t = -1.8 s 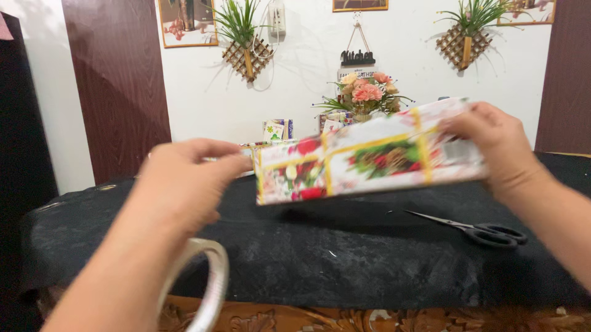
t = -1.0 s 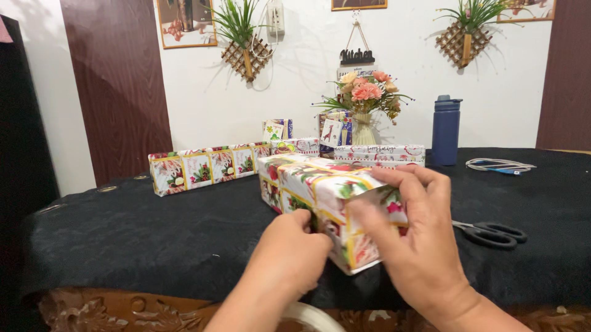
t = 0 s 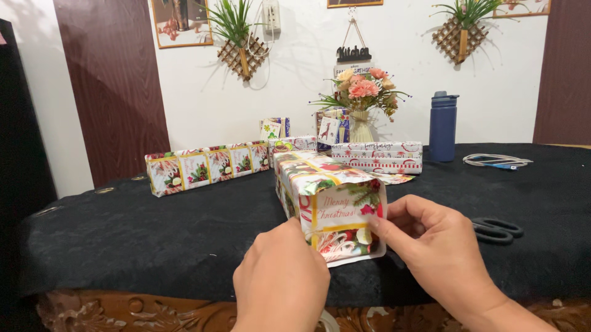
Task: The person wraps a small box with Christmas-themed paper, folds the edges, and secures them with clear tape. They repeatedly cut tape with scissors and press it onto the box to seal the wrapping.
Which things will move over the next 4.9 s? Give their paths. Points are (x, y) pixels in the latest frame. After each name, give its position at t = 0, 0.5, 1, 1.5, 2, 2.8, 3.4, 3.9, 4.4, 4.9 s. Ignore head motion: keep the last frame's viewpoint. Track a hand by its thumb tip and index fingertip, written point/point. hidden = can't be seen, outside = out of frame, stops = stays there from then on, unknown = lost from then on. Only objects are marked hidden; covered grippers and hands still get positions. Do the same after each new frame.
box wrapped in Christmas paper: (328, 198) (330, 199) (330, 200) (330, 197) (333, 195) (326, 176) (340, 200) stops
roll of clear tape: (328, 323) hidden hidden hidden (284, 322) (321, 318) (305, 312) (296, 317) (296, 320) (299, 321)
left hand: (308, 252)/(299, 247) (307, 255)/(296, 245) (328, 247)/(296, 239) (326, 252)/(292, 230) (322, 236)/(302, 212) (315, 216)/(289, 190) (345, 235)/(303, 154) (334, 258)/(311, 174) (335, 256)/(311, 173) (334, 260)/(310, 178)
right hand: (375, 221)/(377, 226) (372, 224)/(378, 221) (354, 239)/(376, 221) (353, 236)/(365, 174) (352, 230)/(355, 158) (346, 216)/(341, 117) (365, 252)/(371, 152) (369, 239)/(357, 165) (368, 250)/(360, 165) (356, 197)/(354, 174)

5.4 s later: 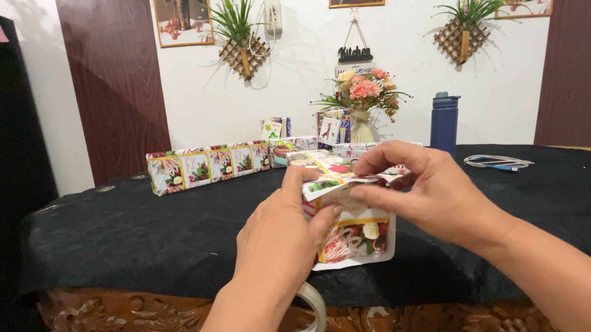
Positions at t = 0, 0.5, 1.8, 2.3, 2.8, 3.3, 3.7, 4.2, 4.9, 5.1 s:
box wrapped in Christmas paper: (342, 203) (342, 201) (346, 200) (345, 201) (348, 201) (351, 197) stops
roll of clear tape: (303, 312) (299, 301) (303, 288) (320, 276) (326, 273) (322, 263) (322, 261) (328, 257) (329, 252) (327, 252)
black-handled scissors: (496, 228) (496, 228) (496, 228) (496, 228) (442, 218) (452, 211) (449, 210) (451, 213) (441, 241) (437, 225)
left hand: (339, 207)/(312, 176) (336, 193)/(310, 181) (340, 188)/(309, 179) (343, 175)/(340, 178) (349, 173)/(338, 172) (357, 172)/(343, 170) (358, 173)/(343, 173) (363, 170)/(356, 161) (372, 171)/(361, 163) (358, 176)/(356, 166)
right hand: (359, 194)/(358, 177) (361, 187)/(364, 182) (383, 202)/(392, 173) (383, 182)/(386, 175) (431, 220)/(440, 196) (436, 214)/(430, 202) (427, 206)/(415, 192) (443, 208)/(425, 199) (428, 231)/(421, 212) (420, 222)/(410, 201)

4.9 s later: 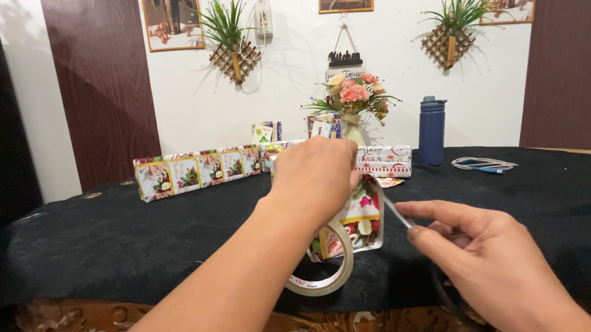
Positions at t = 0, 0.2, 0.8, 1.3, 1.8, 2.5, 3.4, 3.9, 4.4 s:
roll of clear tape: (316, 257) (314, 257) (302, 262) (299, 272) (288, 285) (283, 284) stops
black-handled scissors: (423, 244) (419, 230) (422, 212) (429, 208) (415, 205) (400, 200) (395, 191) (400, 187) (450, 216)
left hand: (357, 176)/(347, 168) (344, 181)/(342, 171) (338, 175)/(336, 169) (339, 188)/(341, 168) (322, 185)/(314, 175) (318, 196)/(310, 165) (314, 200)/(308, 168) (316, 198)/(314, 172) (318, 193)/(320, 177)
right hand: (413, 235)/(407, 216) (405, 226)/(396, 205) (407, 209)/(391, 196) (410, 201)/(395, 189) (390, 198)/(381, 194) (379, 194)/(366, 190) (370, 192)/(356, 186) (384, 187)/(366, 179) (430, 217)/(426, 207)

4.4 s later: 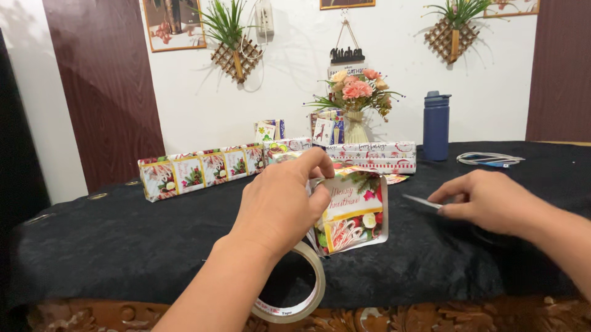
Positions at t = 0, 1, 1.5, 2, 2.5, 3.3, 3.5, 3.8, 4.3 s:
roll of clear tape: (286, 281) (290, 284) (291, 284) (284, 287) (275, 286) (281, 292) (281, 291) (280, 292) (277, 295)
black-handled scissors: (457, 212) hidden hidden (418, 214) stops
left hand: (323, 191)/(325, 175) (341, 181)/(322, 182) (336, 184)/(324, 182) (318, 186)/(312, 177) (330, 190)/(317, 174) (329, 184)/(320, 183) (329, 184)/(320, 183) (327, 184)/(317, 182) (313, 191)/(293, 194)
right hand: (436, 214)/(432, 204) (375, 187)/(371, 179) (358, 184)/(354, 174) (368, 180)/(359, 172) (369, 183)/(361, 174) (376, 181)/(370, 175) (374, 180)/(368, 175) (356, 183)/(349, 174) (357, 183)/(352, 177)

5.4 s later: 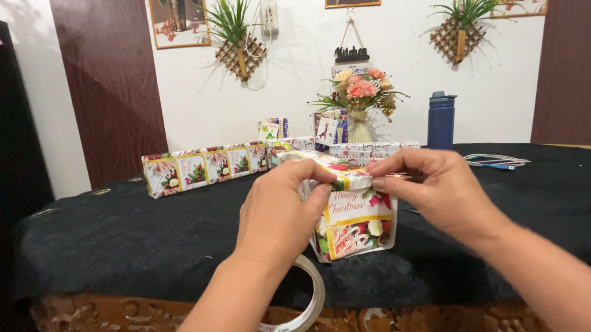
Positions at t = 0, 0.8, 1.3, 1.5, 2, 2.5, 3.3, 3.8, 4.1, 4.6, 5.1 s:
roll of clear tape: (288, 295) (356, 274) (384, 276) (380, 275) (388, 286) (364, 290) (358, 295) (370, 300) (364, 306) (304, 295) hidden
black-handled scissors: (424, 214) (424, 214) (424, 214) (446, 218) (475, 224) (495, 232) (506, 187) (483, 222) stops
left hand: (326, 192)/(326, 179) (304, 117)/(319, 102) (361, 167)/(333, 96) (371, 177)/(339, 106) (373, 201)/(366, 115) (372, 210)/(372, 106) (371, 220)/(353, 107) (384, 237)/(359, 108) (384, 242)/(360, 113) (342, 200)/(328, 161) (342, 178)/(334, 169)
right hand: (377, 182)/(370, 174) (386, 171)/(367, 165) (377, 244)/(359, 236) (428, 211)/(407, 204) (513, 237)/(523, 231) (586, 269)/(561, 281) (508, 217)/(527, 221) (447, 156)/(436, 176) (404, 174)/(393, 181) (448, 121)/(429, 134) (393, 181)/(382, 197)

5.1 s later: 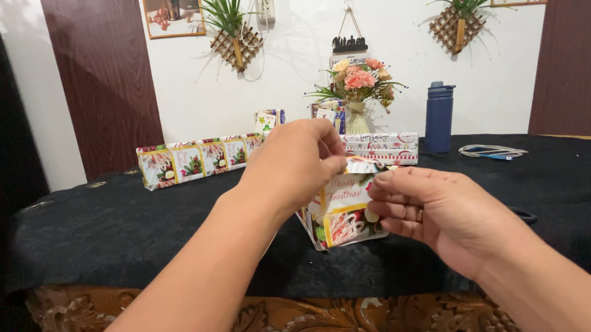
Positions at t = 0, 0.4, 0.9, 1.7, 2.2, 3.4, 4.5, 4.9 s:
box wrapped in Christmas paper: (340, 192) (338, 191) (335, 192) (333, 193) (334, 194) (340, 177) (344, 193) (350, 195)
left hand: (340, 168)/(333, 159) (339, 173)/(334, 167) (341, 174)/(337, 167) (338, 175)/(334, 168) (341, 176)/(336, 169) (343, 224)/(298, 159) (348, 258)/(301, 187) (345, 243)/(325, 172)
right hand: (392, 172)/(381, 188) (374, 174)/(367, 188) (358, 170)/(357, 190) (353, 168)/(360, 188) (353, 171)/(367, 205) (382, 199)/(370, 185) (379, 243)/(386, 198) (379, 249)/(391, 192)

